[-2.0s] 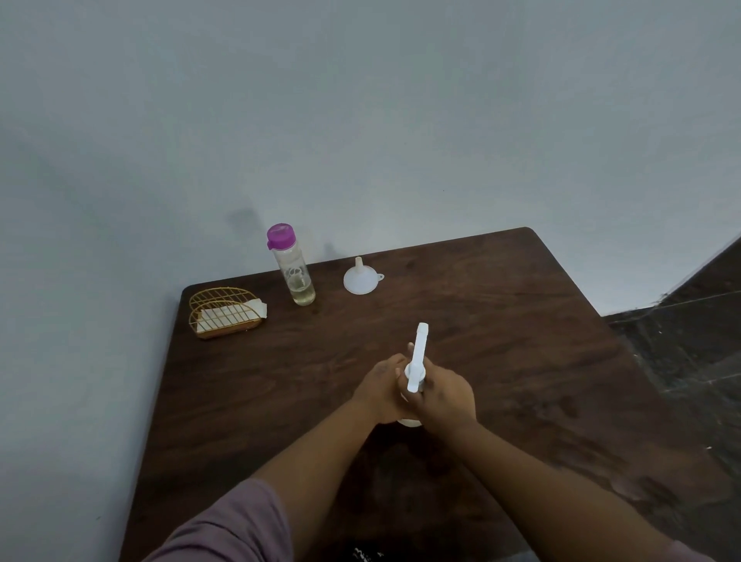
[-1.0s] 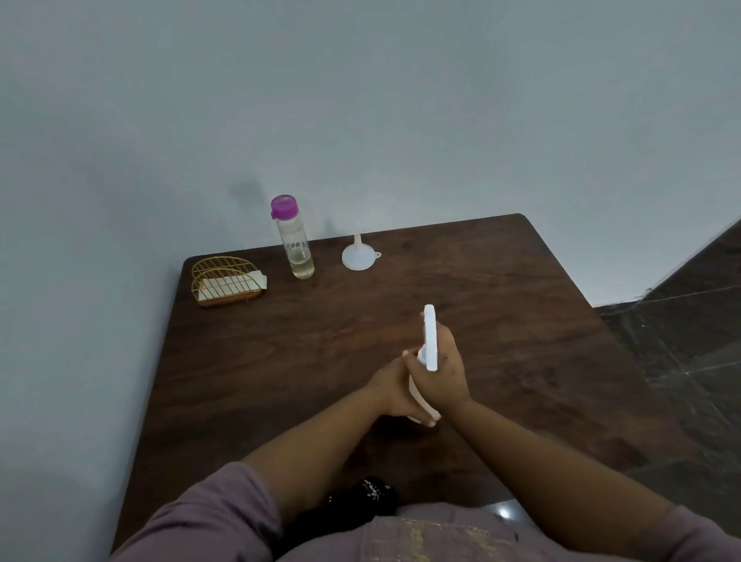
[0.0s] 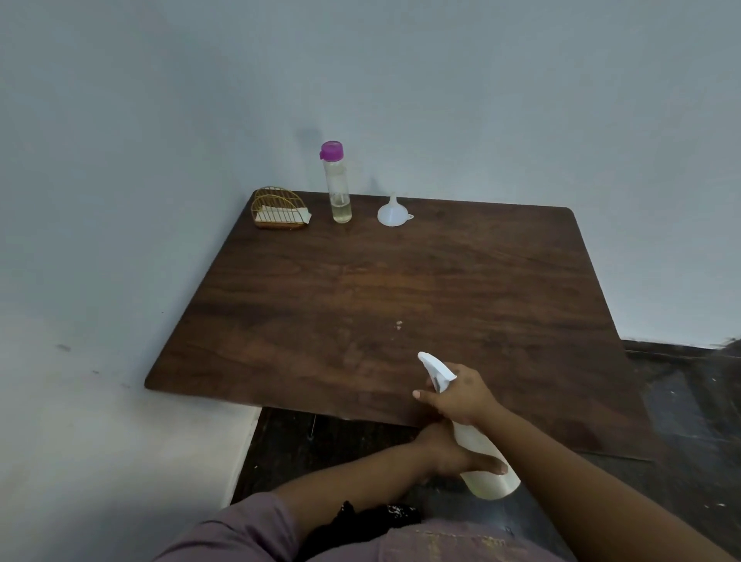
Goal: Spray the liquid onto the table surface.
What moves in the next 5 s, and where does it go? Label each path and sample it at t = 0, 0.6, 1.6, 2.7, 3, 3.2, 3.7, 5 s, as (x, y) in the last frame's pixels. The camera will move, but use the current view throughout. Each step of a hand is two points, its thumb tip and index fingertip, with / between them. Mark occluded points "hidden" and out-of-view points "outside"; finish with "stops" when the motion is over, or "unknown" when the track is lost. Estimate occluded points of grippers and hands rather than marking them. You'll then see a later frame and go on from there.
white plastic spray bottle: (471, 436) (469, 459) (456, 453) (459, 443) (465, 429) (471, 428) (477, 436) (520, 473)
left hand: (514, 474)/(479, 426) (522, 505)/(475, 440) (507, 494)/(465, 440) (503, 492)/(463, 427) (495, 468)/(466, 420) (513, 475)/(472, 417) (518, 486)/(481, 419) (557, 523)/(521, 463)
right hand: (416, 392)/(431, 388) (419, 420)/(432, 405) (401, 409)/(417, 401) (408, 396)/(425, 387) (420, 378)/(432, 371) (430, 374)/(447, 379) (437, 386)/(453, 377) (459, 410)/(488, 420)

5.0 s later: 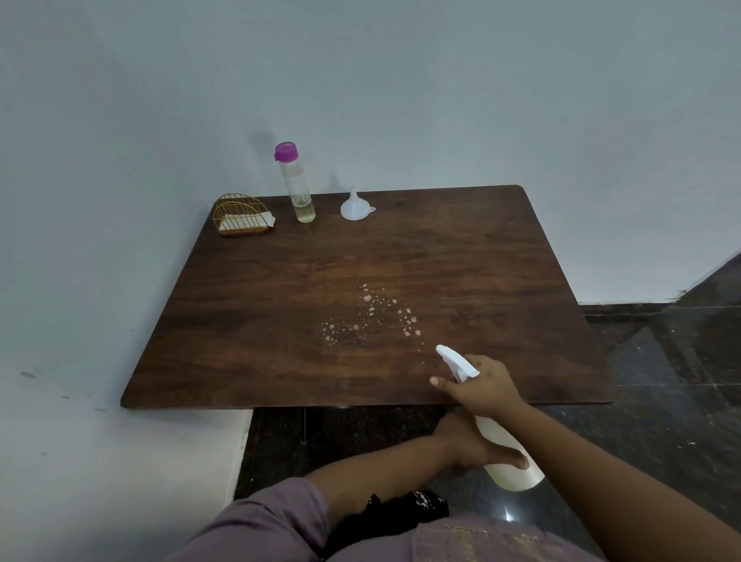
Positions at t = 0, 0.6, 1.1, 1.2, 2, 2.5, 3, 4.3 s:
white plastic spray bottle: (493, 428) (485, 422) (481, 423) (479, 423) (469, 407) (466, 392) (466, 383) (455, 367)
left hand: (529, 466)/(496, 421) (532, 461)/(496, 410) (534, 473)/(488, 405) (525, 461)/(486, 402) (486, 445)/(474, 391) (495, 427)/(475, 384) (490, 411)/(464, 362) (479, 391)/(460, 355)
right hand: (432, 378)/(459, 384) (428, 382)/(450, 377) (429, 378)/(437, 360) (420, 385)/(436, 370) (412, 366)/(438, 365) (407, 350)/(427, 350) (411, 340)/(432, 345) (395, 330)/(405, 319)

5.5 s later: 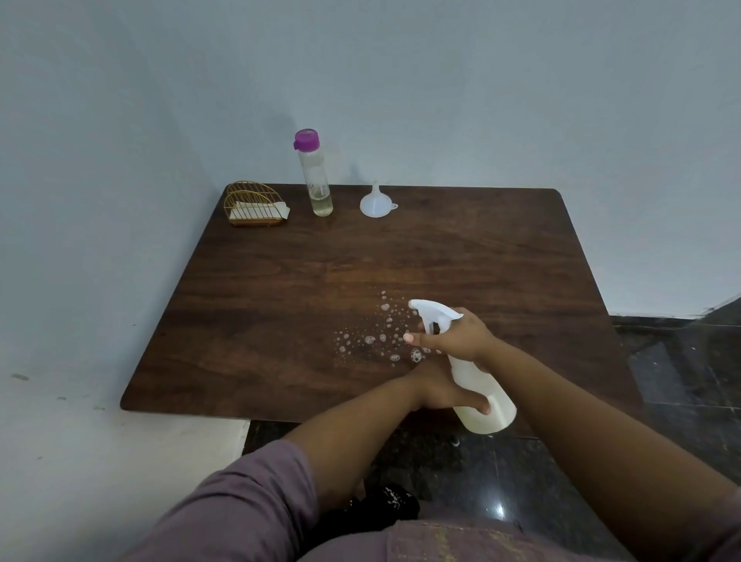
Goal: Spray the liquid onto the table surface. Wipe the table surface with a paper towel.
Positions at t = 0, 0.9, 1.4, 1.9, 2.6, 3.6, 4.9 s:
white plastic spray bottle: (470, 375) (470, 374) (466, 373) (465, 365) (434, 325) (455, 235) (432, 174)
left hand: (489, 408)/(478, 367) (483, 403)/(473, 361) (484, 408)/(472, 365) (483, 396)/(471, 355) (454, 338)/(439, 297) (440, 174)/(452, 157) (341, 216)/(347, 217)
right hand: (401, 334)/(409, 308) (403, 329)/(416, 311) (399, 333)/(408, 305) (400, 322)/(421, 309) (398, 277)/(400, 271) (444, 190)/(445, 183) (400, 197)/(422, 183)

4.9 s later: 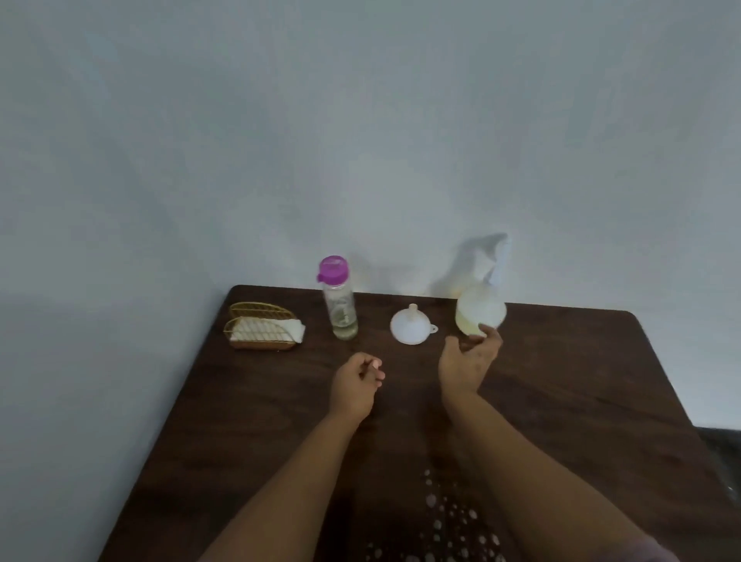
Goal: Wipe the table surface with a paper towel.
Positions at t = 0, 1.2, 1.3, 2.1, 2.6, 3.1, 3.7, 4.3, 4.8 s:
white paper towel: (266, 331) (261, 329) (262, 324) (321, 386) (502, 557) (555, 535) (365, 531) (498, 531) outside
left hand: (373, 364)/(382, 367) (248, 389)/(246, 380) (246, 388)/(245, 379) (297, 381)/(330, 398) (482, 490)/(469, 503) outside/(337, 541) outside outside/(369, 556) outside
right hand: (450, 341)/(478, 325) (296, 327)/(293, 324) (289, 314)/(289, 313) (319, 387)/(341, 354) (494, 535)/(495, 519) outside/(545, 535) (380, 550)/(359, 516) (505, 535)/(506, 500) outside

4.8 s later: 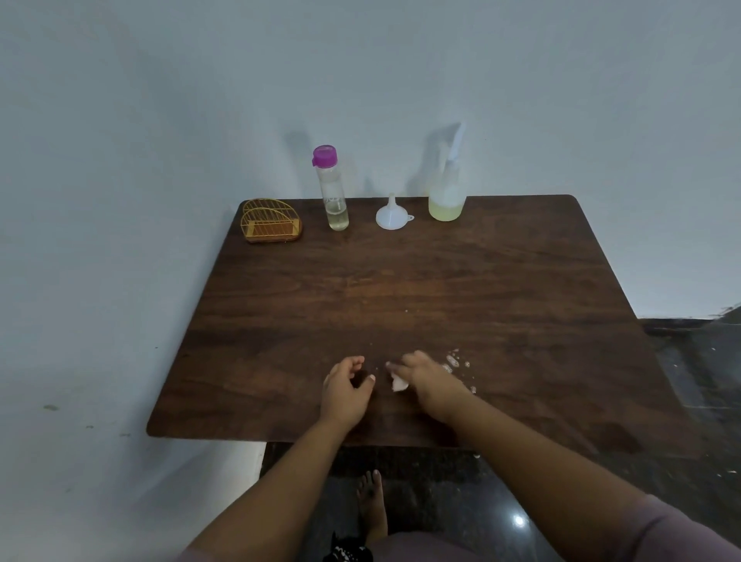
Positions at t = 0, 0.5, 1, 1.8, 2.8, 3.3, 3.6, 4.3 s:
white paper towel: (401, 380) (438, 357) (501, 361) (423, 336) (377, 315) (460, 321) (444, 341) (529, 385)
left hand: (372, 376)/(363, 360) (364, 403)/(355, 386) (358, 422)/(351, 404) (321, 377)/(317, 358) (314, 349)/(314, 331) (327, 348)/(329, 331) (335, 349)/(340, 331) (408, 344)/(414, 316)
right hand: (411, 373)/(387, 352) (448, 363)/(441, 348) (515, 374)/(505, 358) (427, 342)/(423, 327) (387, 320)/(387, 306) (471, 340)/(472, 327) (445, 365)/(450, 350) (533, 378)/(531, 381)

